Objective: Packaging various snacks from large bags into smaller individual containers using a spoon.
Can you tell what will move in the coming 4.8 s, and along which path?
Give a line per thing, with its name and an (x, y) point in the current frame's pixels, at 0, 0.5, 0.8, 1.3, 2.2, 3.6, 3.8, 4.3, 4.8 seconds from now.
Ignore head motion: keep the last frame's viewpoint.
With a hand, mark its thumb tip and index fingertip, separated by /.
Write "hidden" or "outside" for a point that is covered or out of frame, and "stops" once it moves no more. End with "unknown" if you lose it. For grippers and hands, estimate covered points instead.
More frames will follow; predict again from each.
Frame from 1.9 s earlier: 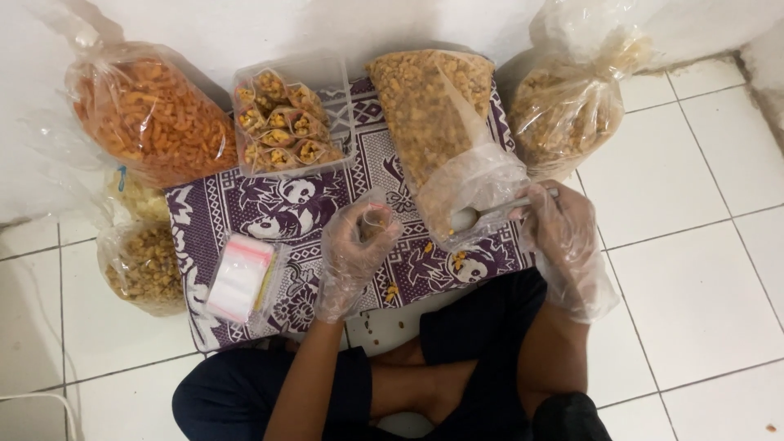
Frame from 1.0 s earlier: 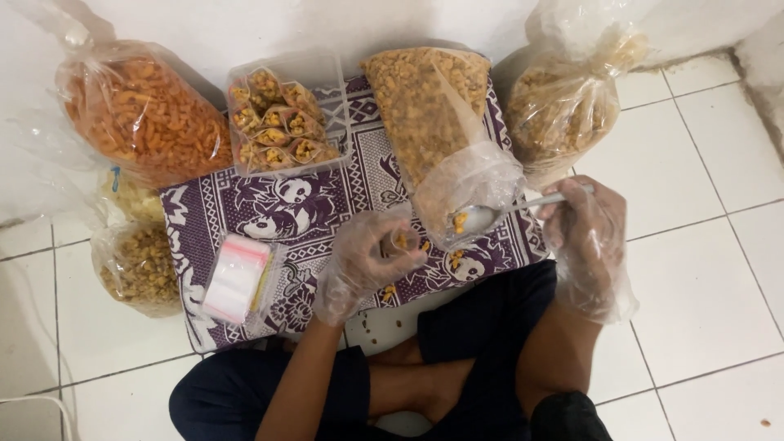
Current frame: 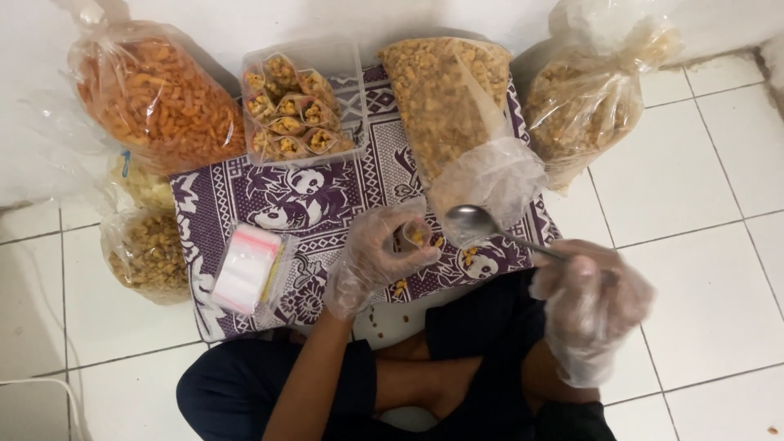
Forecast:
metal spoon: (517, 241) (508, 209) (506, 198) (505, 198) (508, 206) (556, 208) (543, 216) (500, 230) (473, 247)
small clear snack pouch: (414, 235) (386, 220) (389, 218) (390, 218) (388, 217) (412, 236) (417, 239) stops
left hand: (445, 249)/(424, 217) (418, 218)/(392, 199) (423, 225)/(397, 201) (425, 229)/(398, 207) (422, 228)/(392, 205) (436, 244)/(425, 228) (442, 253)/(434, 219) (447, 259)/(431, 216) (447, 259)/(430, 221)
right hand: (561, 252)/(566, 233) (530, 193)/(515, 207) (529, 185)/(510, 198) (520, 184)/(501, 199) (529, 189)/(510, 205) (614, 186)/(577, 205) (608, 197)/(568, 210) (550, 214)/(522, 224) (495, 241)/(481, 242)

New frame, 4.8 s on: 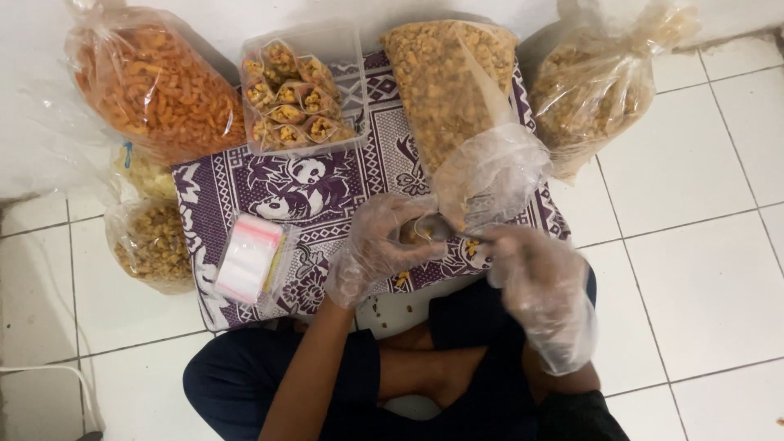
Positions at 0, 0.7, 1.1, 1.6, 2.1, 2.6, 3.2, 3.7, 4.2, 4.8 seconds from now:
metal spoon: (475, 236) (439, 226) (526, 232) (499, 207) (505, 203) (526, 192) (516, 191) (523, 195) (530, 198) (541, 201)
small clear snack pouch: (419, 232) (395, 217) (382, 223) (390, 230) (390, 230) (388, 221) (397, 222) (393, 225) (399, 234) (400, 234)
left hand: (449, 249)/(432, 211) (424, 220)/(419, 211) (406, 231)/(403, 199) (415, 257)/(410, 188) (405, 248)/(412, 188) (424, 242)/(410, 184) (430, 252)/(416, 195) (427, 240)/(422, 195) (436, 256)/(423, 204) (432, 255)/(421, 211)
right hand: (497, 230)/(484, 232) (480, 258)/(467, 238) (590, 236)/(583, 257) (520, 209)/(512, 202) (528, 205)/(514, 197) (538, 202)/(520, 190) (545, 179)/(527, 196) (566, 175)/(538, 189) (576, 178)/(548, 193) (597, 185)/(563, 196)

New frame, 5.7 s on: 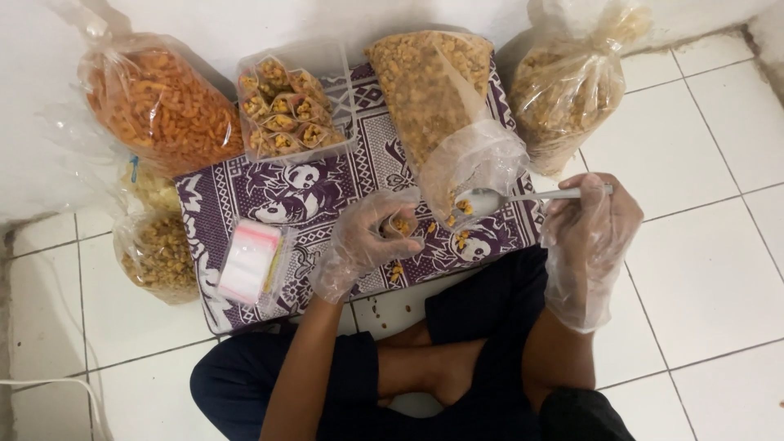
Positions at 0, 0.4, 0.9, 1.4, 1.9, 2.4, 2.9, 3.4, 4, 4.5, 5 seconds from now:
metal spoon: (534, 196) (490, 211) (455, 219) (436, 232) (431, 232) (460, 221) (502, 208) (490, 199) (518, 192) (447, 222) (514, 203)
left hand: (432, 234)/(419, 204) (434, 249)/(419, 212) (434, 240)/(415, 213) (433, 231)/(420, 209) (430, 234)/(415, 207) (416, 229)/(412, 214) (414, 228)/(408, 212) (422, 229)/(407, 207) (416, 235)/(412, 211) (425, 239)/(413, 213) (431, 233)/(411, 206)
right hand: (595, 173)/(561, 188) (547, 184)/(513, 198) (495, 213)/(477, 212) (443, 235)/(436, 229) (441, 243)/(434, 228) (504, 244)/(483, 232) (527, 188)/(517, 208) (525, 167)/(503, 194) (579, 164)/(544, 191) (480, 215)/(466, 219) (551, 187)/(530, 204)

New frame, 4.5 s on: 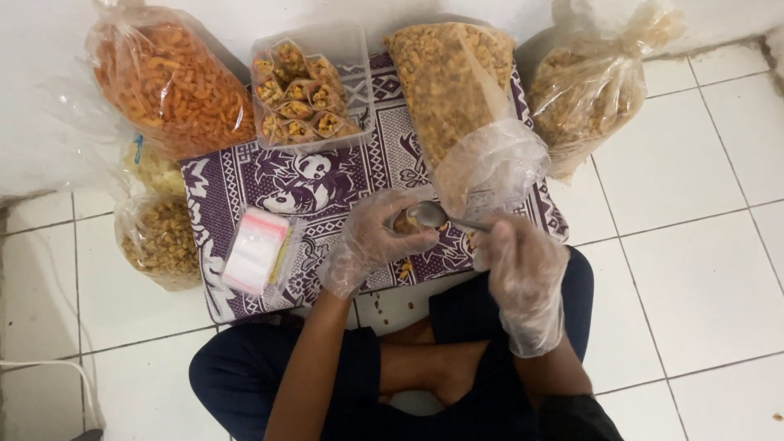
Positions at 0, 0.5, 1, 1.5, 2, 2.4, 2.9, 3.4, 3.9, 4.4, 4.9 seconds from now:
metal spoon: (466, 223) (535, 207) (506, 194) (511, 191) (515, 189) (546, 193) (506, 209) (490, 214) (549, 209) (529, 194) (521, 181)
small clear snack pouch: (410, 222) (408, 216) (411, 217) (411, 217) (412, 219) (413, 222) (418, 221) (417, 219) (406, 215) (391, 209) (402, 206)
left hand: (438, 238)/(427, 211) (447, 233)/(427, 204) (444, 229)/(426, 204) (442, 232)/(424, 211) (442, 234)/(425, 209) (436, 236)/(429, 215) (448, 241)/(427, 212) (451, 235)/(429, 204) (428, 221)/(421, 213) (415, 206)/(407, 189) (438, 219)/(417, 196)
right hand: (501, 217)/(484, 221) (576, 192)/(551, 208) (542, 170)/(522, 193) (557, 162)/(531, 178) (565, 160)/(536, 175) (609, 171)/(577, 188) (569, 185)/(532, 198) (543, 205)/(507, 208) (572, 218)/(634, 223) (574, 181)/(544, 192) (551, 172)/(531, 185)

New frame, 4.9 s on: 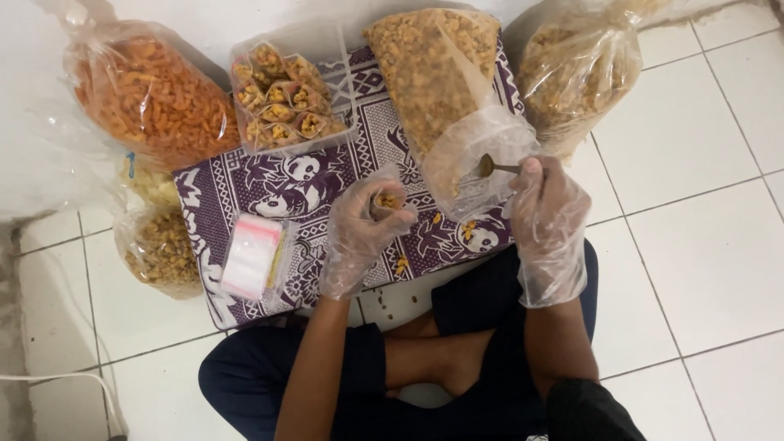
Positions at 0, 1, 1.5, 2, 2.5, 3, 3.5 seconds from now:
metal spoon: (508, 168) (511, 166) (537, 179) (491, 202) (437, 219) (462, 212) (529, 188)
small clear snack pouch: (387, 202) (392, 207) (393, 211) (402, 219) (399, 219) (393, 216) (389, 213)
left hand: (424, 213)/(403, 191) (420, 222)/(402, 176) (415, 221)/(410, 195) (431, 236)/(416, 199) (437, 231)/(417, 195) (431, 227)/(413, 203) (413, 219)/(408, 206)
right hand: (537, 157)/(519, 171) (568, 141)/(538, 155) (608, 156)/(560, 173) (556, 176)/(519, 191) (456, 212)/(451, 222) (486, 213)/(472, 212) (557, 188)/(541, 183)

